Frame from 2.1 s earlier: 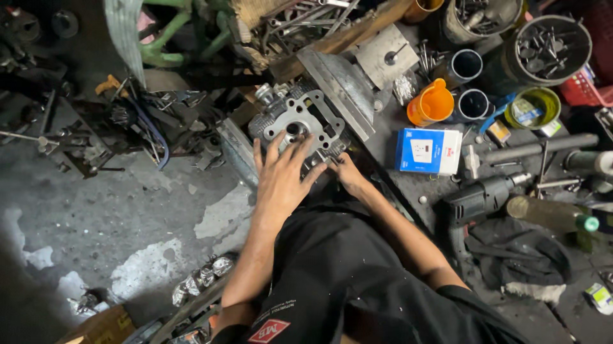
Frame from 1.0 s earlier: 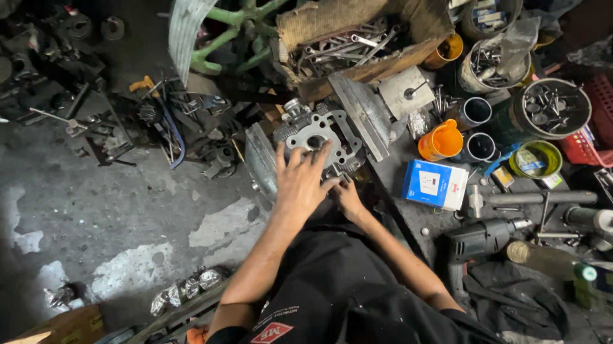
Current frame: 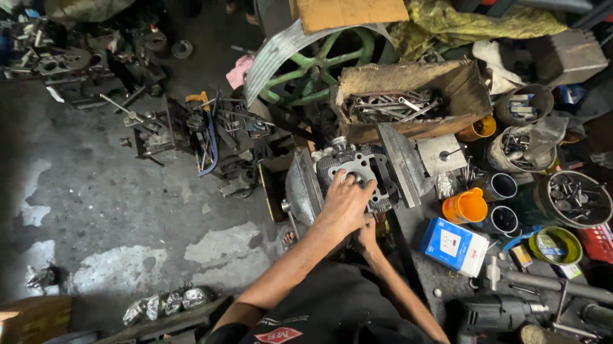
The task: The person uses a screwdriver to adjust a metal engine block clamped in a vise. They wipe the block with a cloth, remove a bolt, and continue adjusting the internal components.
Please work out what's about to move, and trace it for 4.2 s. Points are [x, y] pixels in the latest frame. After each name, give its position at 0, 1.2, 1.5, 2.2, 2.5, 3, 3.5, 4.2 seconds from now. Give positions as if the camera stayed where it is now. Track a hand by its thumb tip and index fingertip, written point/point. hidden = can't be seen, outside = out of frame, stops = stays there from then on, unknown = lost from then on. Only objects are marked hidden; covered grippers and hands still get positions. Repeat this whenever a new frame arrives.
left hand: [366, 217]/[370, 181] [361, 212]/[372, 180] [360, 218]/[371, 177] [362, 214]/[368, 182] [368, 212]/[368, 178] [366, 216]/[364, 174] [372, 279]/[379, 270] [373, 227]/[362, 231]
right hand: [353, 209]/[354, 214] [358, 209]/[354, 209] [359, 208]/[353, 207] [359, 211]/[359, 206] [364, 214]/[366, 205] [365, 220]/[365, 214] [367, 222]/[365, 219] outside

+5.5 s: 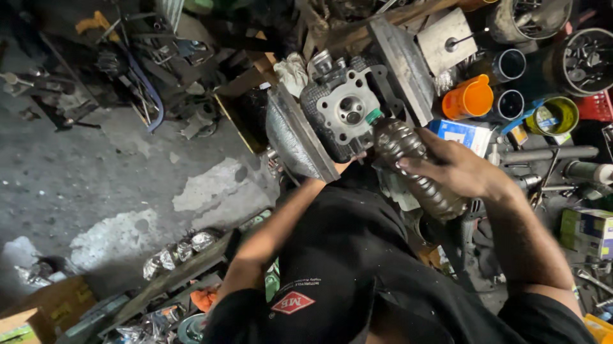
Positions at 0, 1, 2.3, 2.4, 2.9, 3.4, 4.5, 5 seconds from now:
plastic bottle with green cap: [418, 164] [419, 165] outside [592, 220] [586, 216] stops
engine valve with dark round head: [353, 118] [359, 124] [321, 117] [325, 121] [341, 118] [357, 121] [355, 124] [350, 118]
left hand: [354, 142]/[349, 129] [352, 140]/[347, 130] [343, 154]/[333, 144] [350, 154]/[342, 140] [350, 151]/[344, 137] [356, 152]/[349, 136] [361, 152]/[351, 134] [358, 147]/[359, 144]
right hand: [405, 166]/[423, 127] [409, 163]/[423, 131] [601, 216]/outside [587, 209]/outside [458, 166]/[469, 154] [362, 159]/[377, 118] [392, 155]/[389, 148] [364, 146]/[349, 144]

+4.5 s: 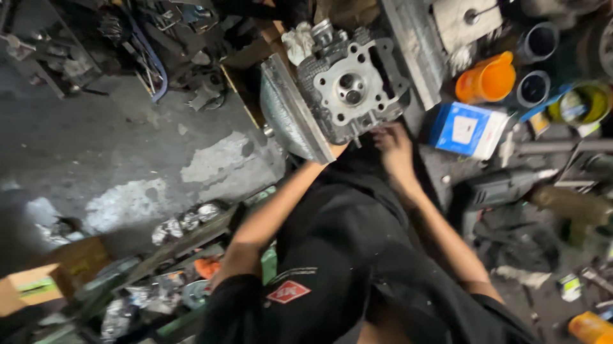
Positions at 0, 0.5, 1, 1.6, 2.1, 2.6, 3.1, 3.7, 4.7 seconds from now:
left hand: [356, 127]/[348, 107] [353, 120]/[355, 119] [357, 134]/[360, 130] [351, 133]/[357, 129] [350, 129]/[354, 126] [354, 131]/[355, 124] [352, 130]/[353, 127] [356, 127]/[353, 119] [362, 126]/[363, 118]
right hand: [386, 131]/[383, 124] [359, 120]/[344, 118] [357, 112]/[341, 114] [357, 115]/[342, 117] [356, 111]/[341, 111] [357, 110]/[342, 111] [359, 117]/[345, 114] [359, 110]/[345, 106] [364, 112]/[351, 105]

